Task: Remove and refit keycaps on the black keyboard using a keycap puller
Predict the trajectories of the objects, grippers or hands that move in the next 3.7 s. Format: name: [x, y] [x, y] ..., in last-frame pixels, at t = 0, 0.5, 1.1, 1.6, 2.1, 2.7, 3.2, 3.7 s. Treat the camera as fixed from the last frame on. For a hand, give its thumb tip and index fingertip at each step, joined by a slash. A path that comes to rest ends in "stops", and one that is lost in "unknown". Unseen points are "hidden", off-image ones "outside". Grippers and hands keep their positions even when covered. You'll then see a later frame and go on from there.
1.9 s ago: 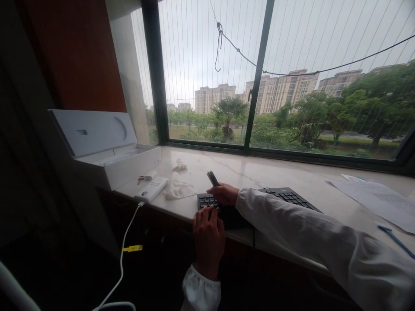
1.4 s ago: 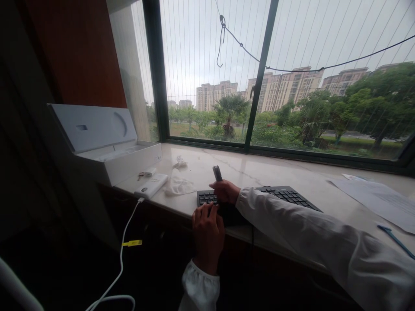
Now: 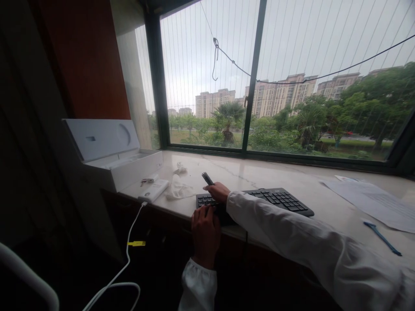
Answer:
black keycap puller: [208, 180] [210, 179] [211, 182] [213, 180] [211, 179] [229, 174] [227, 177] hidden
right hand: [202, 188]/[211, 193] [204, 189]/[213, 193] [203, 192]/[215, 193] [206, 191]/[217, 191] [204, 187]/[216, 189] [218, 177]/[227, 184] [216, 178]/[223, 185] unknown

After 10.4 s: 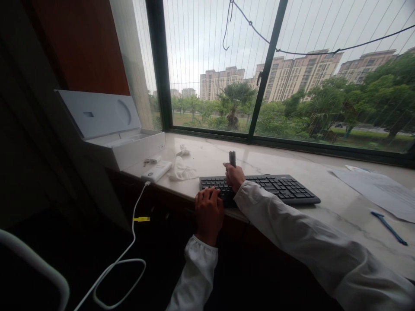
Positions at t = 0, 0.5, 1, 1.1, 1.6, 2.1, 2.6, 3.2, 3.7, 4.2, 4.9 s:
black keycap puller: [232, 160] [232, 160] [229, 160] [228, 160] [225, 161] [226, 161] [231, 160] [231, 160] [219, 166] [224, 162] [230, 160]

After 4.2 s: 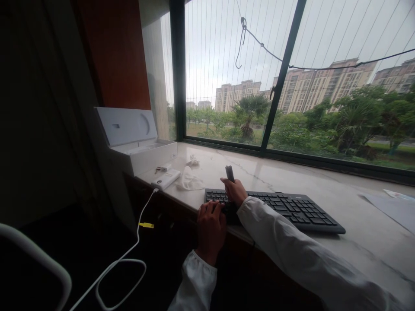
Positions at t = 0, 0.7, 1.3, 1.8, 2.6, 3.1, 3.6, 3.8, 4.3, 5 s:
black keycap puller: [230, 175] [236, 174] [244, 173] [240, 173] [237, 174] [234, 174] [234, 174] [229, 175] [238, 175] [240, 175]
right hand: [221, 179]/[228, 188] [225, 177]/[235, 186] [232, 175]/[240, 184] [229, 176]/[237, 183] [225, 177]/[233, 184] [224, 179]/[233, 185] [224, 178]/[233, 186] [221, 180]/[230, 186] [227, 177]/[237, 186] [228, 176]/[237, 187]

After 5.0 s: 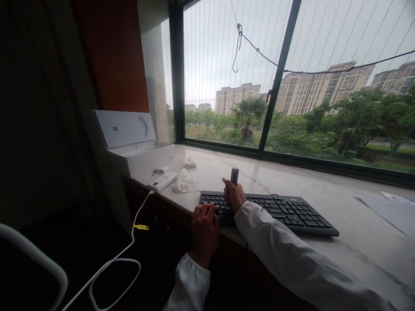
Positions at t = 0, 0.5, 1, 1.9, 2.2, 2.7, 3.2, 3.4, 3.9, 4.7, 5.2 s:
black keycap puller: [234, 177] [240, 173] [237, 176] [230, 177] [233, 176] [227, 179] [224, 178] [218, 180] [228, 176] [225, 177] [231, 177]
right hand: [223, 178]/[231, 189] [229, 174]/[237, 184] [225, 176]/[231, 186] [220, 181]/[229, 189] [222, 181]/[231, 188] [216, 183]/[226, 191] [215, 182]/[223, 189] [212, 185]/[220, 191] [219, 181]/[228, 187] [215, 182]/[224, 190] [220, 180]/[230, 189]

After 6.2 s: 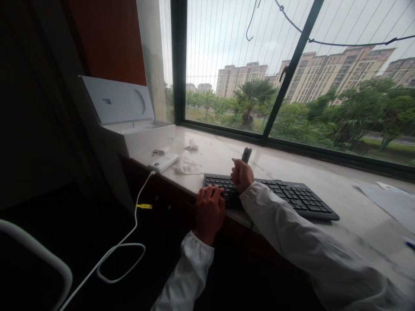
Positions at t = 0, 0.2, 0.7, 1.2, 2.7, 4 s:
black keycap puller: [246, 156] [245, 158] [244, 158] [240, 160] [233, 160] [238, 156]
right hand: [232, 159]/[241, 168] [233, 161]/[242, 168] [232, 161]/[240, 168] [229, 163]/[236, 169] [222, 164]/[231, 171] [226, 166]/[237, 170]

